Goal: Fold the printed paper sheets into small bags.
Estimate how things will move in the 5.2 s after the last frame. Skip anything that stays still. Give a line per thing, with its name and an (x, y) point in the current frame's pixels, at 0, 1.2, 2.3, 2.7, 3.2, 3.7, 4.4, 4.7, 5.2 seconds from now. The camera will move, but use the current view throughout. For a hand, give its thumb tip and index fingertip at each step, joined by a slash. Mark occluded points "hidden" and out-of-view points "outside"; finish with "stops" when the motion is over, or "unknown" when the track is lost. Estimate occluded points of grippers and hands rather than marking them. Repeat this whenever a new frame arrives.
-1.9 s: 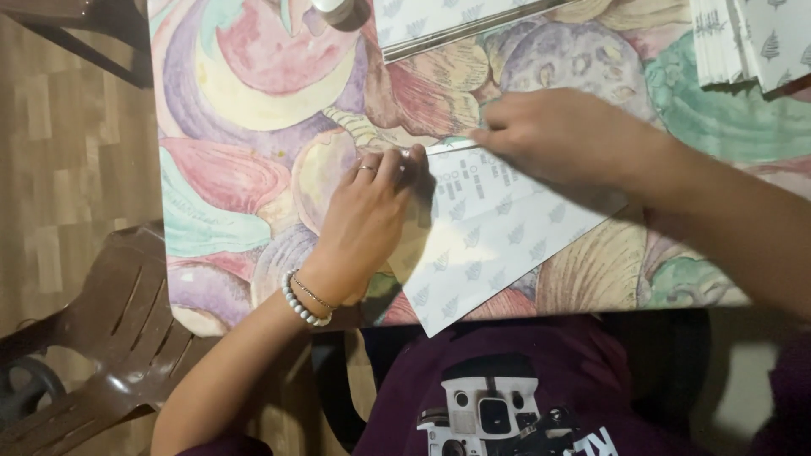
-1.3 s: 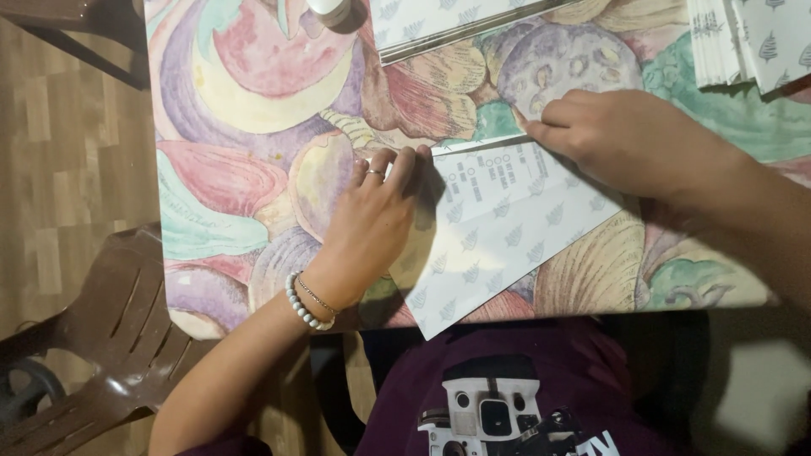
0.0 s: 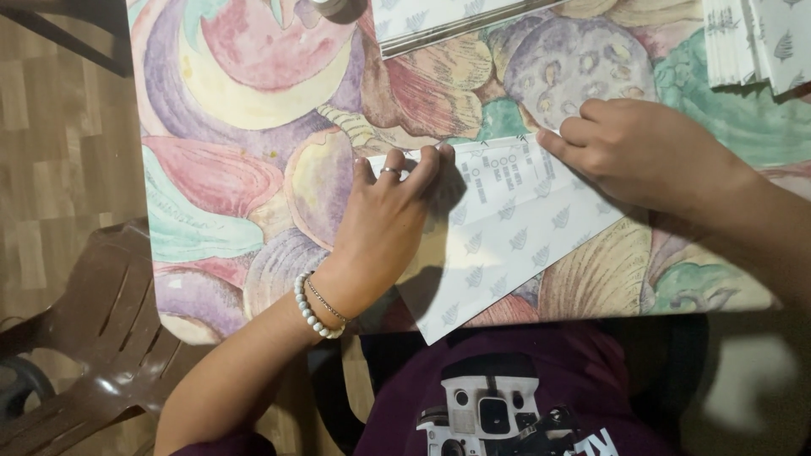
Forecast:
white leaf-printed paper sheet: (492, 225) (493, 221) (495, 217) (503, 221) (503, 223) (484, 218) (509, 203) (517, 197) (528, 193)
left hand: (406, 206)/(446, 149) (479, 208)/(456, 178) (475, 202)/(515, 125) (486, 188)/(511, 124) (489, 192)/(518, 120) (431, 177)/(435, 135) (527, 117)/(531, 91) (533, 104)/(540, 93) (537, 104)/(531, 132)
right hand: (591, 143)/(540, 134) (591, 143)/(489, 128) (598, 133)/(556, 118) (606, 145)/(548, 119) (569, 157)/(537, 114) (519, 180)/(518, 121) (670, 121)/(687, 54) (716, 116)/(734, 45) (717, 96)/(729, 27)

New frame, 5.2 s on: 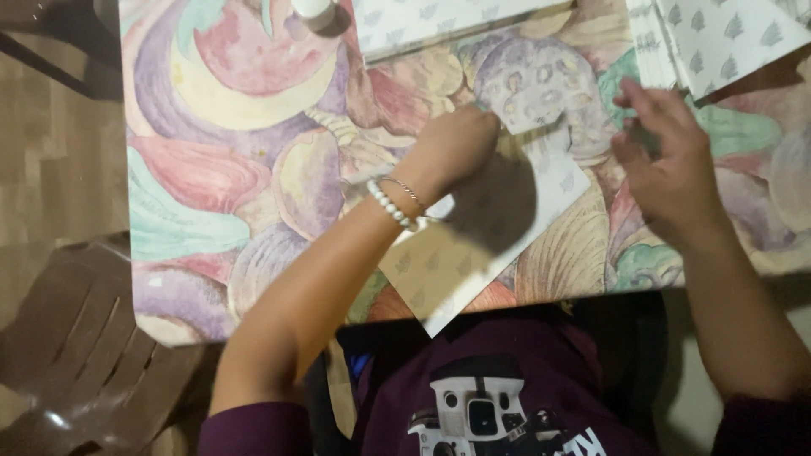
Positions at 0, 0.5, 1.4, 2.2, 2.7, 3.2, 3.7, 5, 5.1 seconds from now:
white leaf-printed paper sheet: (479, 215) (509, 97) (470, 200) (493, 173) (486, 165) (480, 169) (484, 166) (491, 183) (489, 182)
left hand: (483, 138)/(478, 162) (407, 124)/(418, 84) (373, 190)/(369, 174) (354, 183)/(363, 183) (356, 181)/(364, 178) (358, 183)/(365, 184) (374, 213)/(376, 204) (396, 256)/(396, 250) (393, 257)/(395, 250)
right hand: (618, 134)/(622, 80) (557, 133)/outside (477, 149)/(395, 136) (580, 134)/(582, 85) (547, 138)/(548, 75) (535, 151)/(598, 59) (428, 307)/(422, 258) (442, 241)/(427, 238) (443, 240)/(432, 238)

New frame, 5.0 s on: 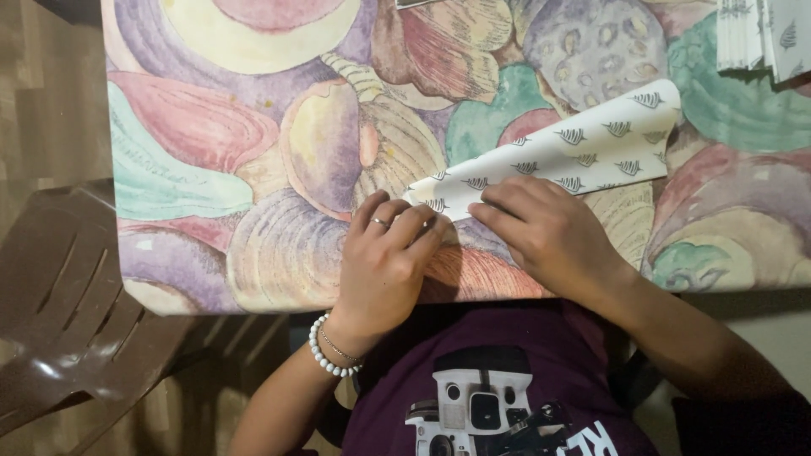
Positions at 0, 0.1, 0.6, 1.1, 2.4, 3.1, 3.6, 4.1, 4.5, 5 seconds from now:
white leaf-printed paper sheet: (564, 152) (562, 151) (559, 155) (564, 158) (561, 149) (541, 158) (557, 162) (557, 154) (558, 164) (555, 156)
left hand: (445, 227)/(444, 220) (442, 228)/(443, 220) (430, 232)/(444, 223) (431, 230)/(434, 235) (421, 243)/(439, 227) (421, 253)/(468, 214) (431, 237)/(464, 225) (429, 243)/(468, 220) (421, 245)/(496, 214) (431, 239)/(480, 220)
right hand: (495, 214)/(477, 209) (495, 212)/(482, 210) (542, 206)/(530, 199) (548, 209)/(536, 203) (471, 222)/(464, 163) (587, 146)/(599, 147) (611, 198)/(593, 188) (538, 205)/(512, 160) (611, 97)/(625, 126) (590, 212)/(577, 200)

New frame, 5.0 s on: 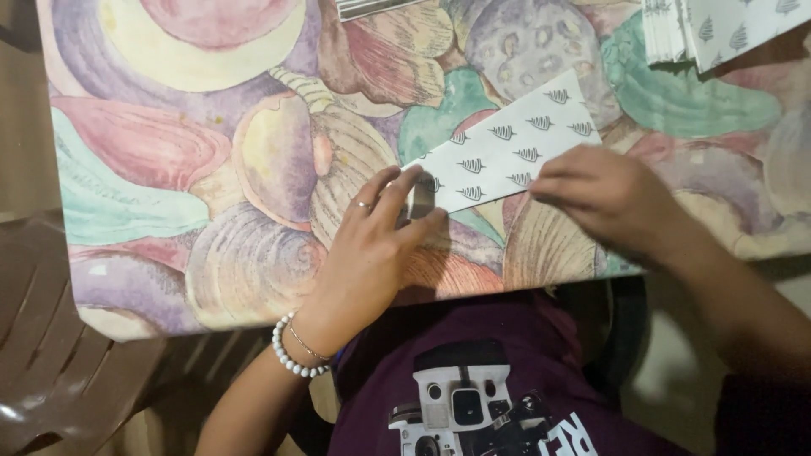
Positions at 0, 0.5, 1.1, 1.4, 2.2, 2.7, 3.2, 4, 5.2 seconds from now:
white leaf-printed paper sheet: (504, 149) (497, 152) (502, 155) (505, 139) (501, 157) (509, 155) (507, 151) (496, 178) (496, 187)
left hand: (392, 238)/(438, 216) (409, 235)/(421, 233) (396, 249)/(423, 240) (409, 249)/(419, 246) (435, 246)/(448, 218) (435, 233)/(433, 233) (416, 246)/(436, 234) (422, 243)/(432, 186) (400, 263)/(383, 210)
right hand: (543, 201)/(531, 191) (554, 189)/(542, 179) (521, 208)/(506, 158) (443, 203)/(430, 165) (533, 200)/(522, 195) (553, 195)/(534, 188) (472, 175)/(460, 163) (496, 139)/(506, 129) (521, 137)/(526, 121)

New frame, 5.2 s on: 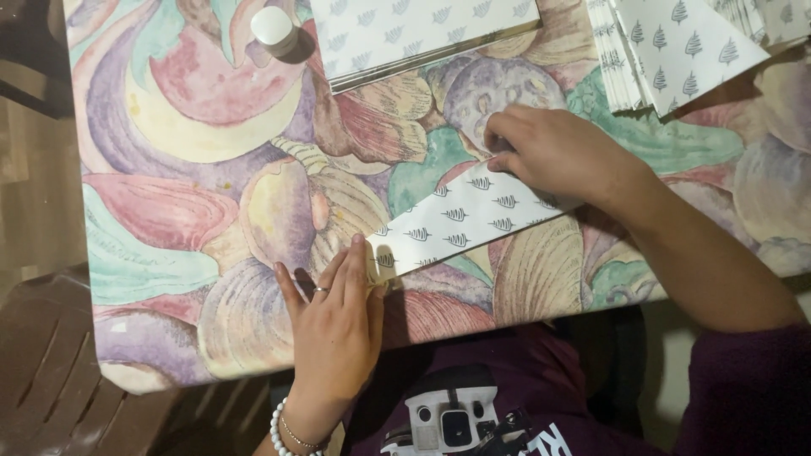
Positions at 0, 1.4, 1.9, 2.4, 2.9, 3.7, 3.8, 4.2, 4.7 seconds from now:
white leaf-printed paper sheet: (469, 213) (660, 13) stops
white leaf-printed paper sheet: (424, 25) (418, 9) (406, 9) (407, 8) (408, 15) (404, 17) (392, 8) (369, 116) (397, 67)
left hand: (380, 288)/(361, 240) (320, 73)/outside (335, 66)/(353, 61) (378, 49)/(331, 27) (352, 60)/(361, 77) (378, 30)/(347, 13) (366, 2)/outside (303, 104)/(310, 102) (302, 109)/(303, 67)
right hand: (489, 166)/(493, 151) (409, 57)/(404, 53) (410, 46)/(392, 40) (393, 50)/(389, 43) (410, 22)/(410, 13) (408, 45)/(402, 32) (428, 25)/outside (372, 206)/(337, 189) (478, 91)/outside

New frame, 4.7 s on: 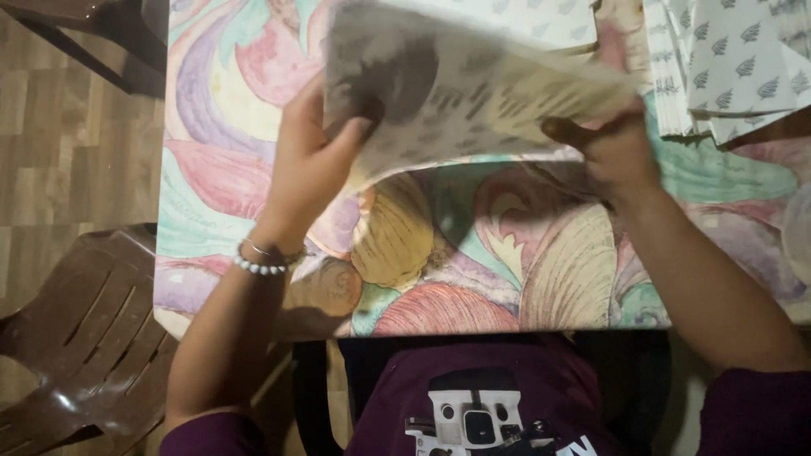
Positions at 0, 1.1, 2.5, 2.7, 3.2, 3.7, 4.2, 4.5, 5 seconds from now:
white leaf-printed paper sheet: (463, 89) (462, 106) (460, 88) (461, 87) (447, 93) (440, 92) (472, 229) (471, 238) (468, 237)
left hand: (372, 119)/(379, 82) (349, 119)/(351, 109) (347, 122)/(356, 107) (355, 124)/(364, 104) (355, 119)/(363, 99) (352, 118)/(363, 95) (380, 215)/(378, 188) (394, 160)/(404, 158) (396, 155)/(403, 158)
right hand: (535, 118)/(612, 28) (574, 87)/(604, 44) (544, 115)/(577, 57) (540, 127)/(546, 107) (504, 70)/(536, 13) (498, 48)/(509, 47) (496, 149)/(492, 144) (471, 162)/(476, 159) (470, 159)/(474, 159)

